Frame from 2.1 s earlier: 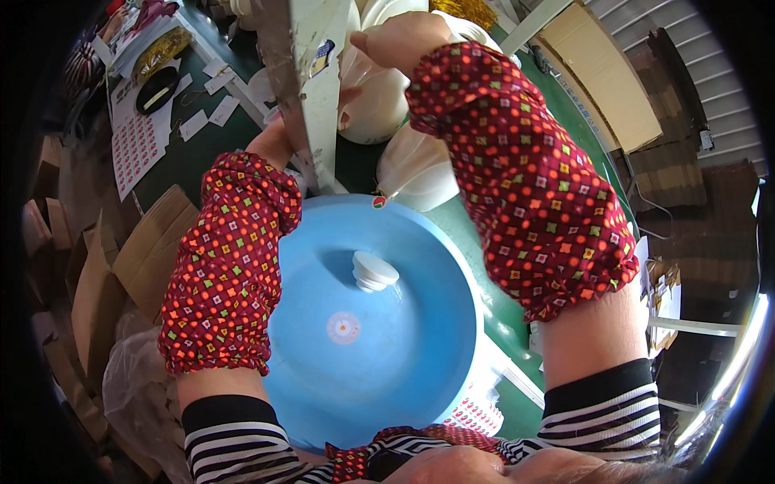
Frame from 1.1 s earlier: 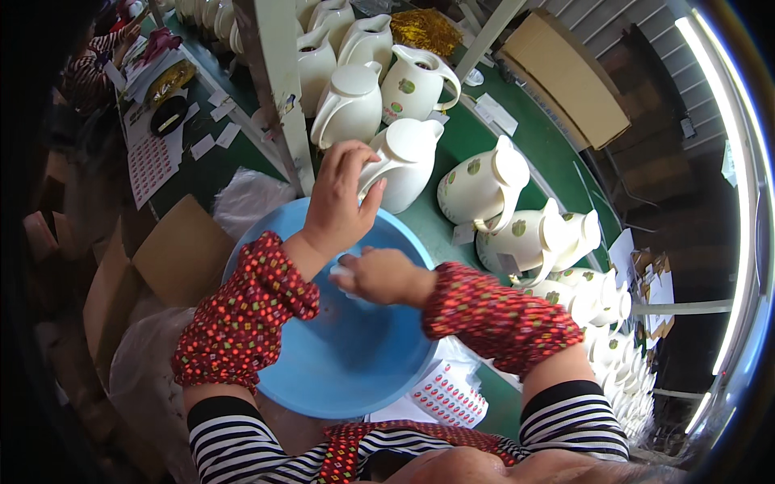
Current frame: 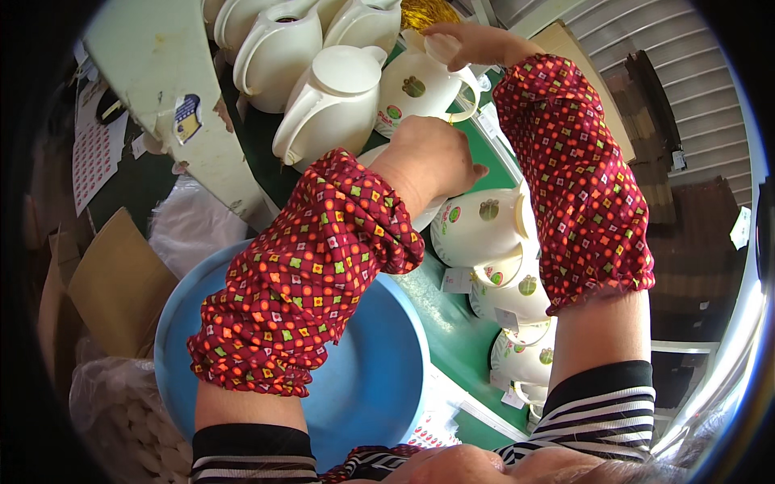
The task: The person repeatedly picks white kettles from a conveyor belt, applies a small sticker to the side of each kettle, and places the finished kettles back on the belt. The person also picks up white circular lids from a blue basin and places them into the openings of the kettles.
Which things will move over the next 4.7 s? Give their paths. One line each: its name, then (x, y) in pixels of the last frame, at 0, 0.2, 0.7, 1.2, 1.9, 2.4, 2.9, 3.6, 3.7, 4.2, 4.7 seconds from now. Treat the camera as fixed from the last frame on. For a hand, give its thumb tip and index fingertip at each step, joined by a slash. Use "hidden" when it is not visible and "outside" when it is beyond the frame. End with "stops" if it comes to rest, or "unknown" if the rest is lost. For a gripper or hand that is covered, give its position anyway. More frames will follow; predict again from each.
blue plastic basin: (317, 361) (317, 361) (317, 361) (317, 361) (317, 361) (317, 361) (299, 404) (113, 370) (123, 372) (136, 372) (170, 406)
left hand: (481, 173)/(445, 158) (481, 172)/(446, 160) (477, 172)/(444, 157) (480, 175)/(448, 161) (467, 171)/(457, 158) (475, 266)/(479, 243) outside (119, 409)/(100, 405) (124, 405)/(109, 398) (118, 403)/(109, 393) (164, 436)/(166, 432)
right hand: (447, 68)/(421, 35) (428, 58)/(426, 34) (428, 43)/(443, 31) (429, 68)/(435, 40) (404, 38)/(430, 52) (429, 368)/(460, 323) (413, 436)/(408, 412) (115, 357)/(93, 343) (125, 352)/(102, 338) (149, 332)/(140, 319) (190, 373)/(185, 365)

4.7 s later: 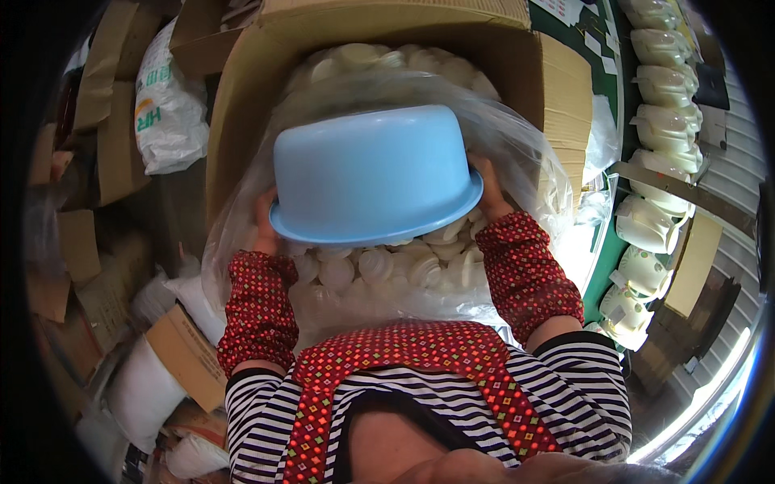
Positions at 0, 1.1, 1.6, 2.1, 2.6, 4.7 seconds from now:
blue plastic basin: (374, 175) (378, 164) (456, 123) (602, 62) (593, 62) (632, 91)
pile of white lids: hidden (387, 193) (495, 182) (610, 76) (603, 68) (650, 107)
left hand: (289, 192)/(294, 190) (288, 214)/(281, 209) (247, 124)/(257, 140) outside outside (575, 366)/(579, 359)
right hand: (453, 173)/(450, 163) (467, 174)/(472, 165) (551, 155)/(547, 141) (640, 135)/(641, 133) (637, 124)/(628, 123) (578, 388)/(592, 388)

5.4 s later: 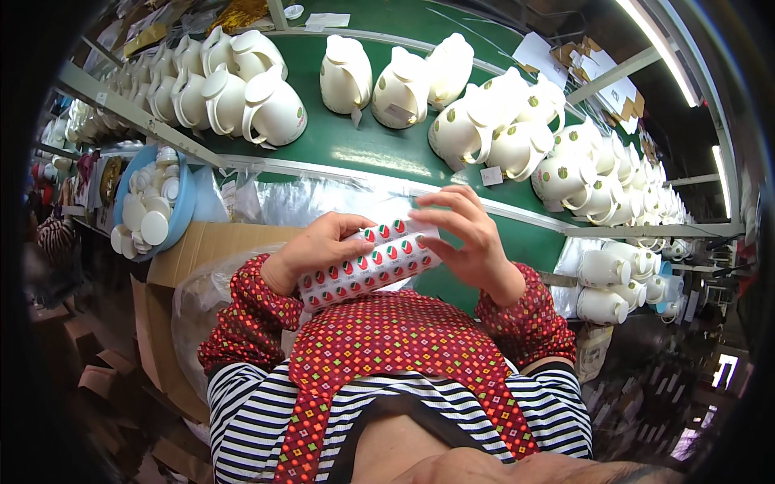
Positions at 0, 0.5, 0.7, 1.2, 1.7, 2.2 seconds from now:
sheet of red and green stickers: (368, 260) (390, 267) (385, 269) (360, 231) (343, 229) (343, 229)
white kettle with lid: (274, 110) (274, 110) (274, 110) (274, 110) (278, 112) (308, 164)
left hand: (373, 246)/(383, 237) (388, 248)/(392, 243) (393, 250)/(394, 244) (363, 222)/(363, 209) (266, 130)/(254, 135) (286, 132)/(300, 131)
right hand: (423, 242)/(413, 217) (430, 241)/(426, 196) (417, 239)/(403, 196) (421, 233)/(431, 178) (437, 228)/(444, 172) (430, 236)/(446, 151)

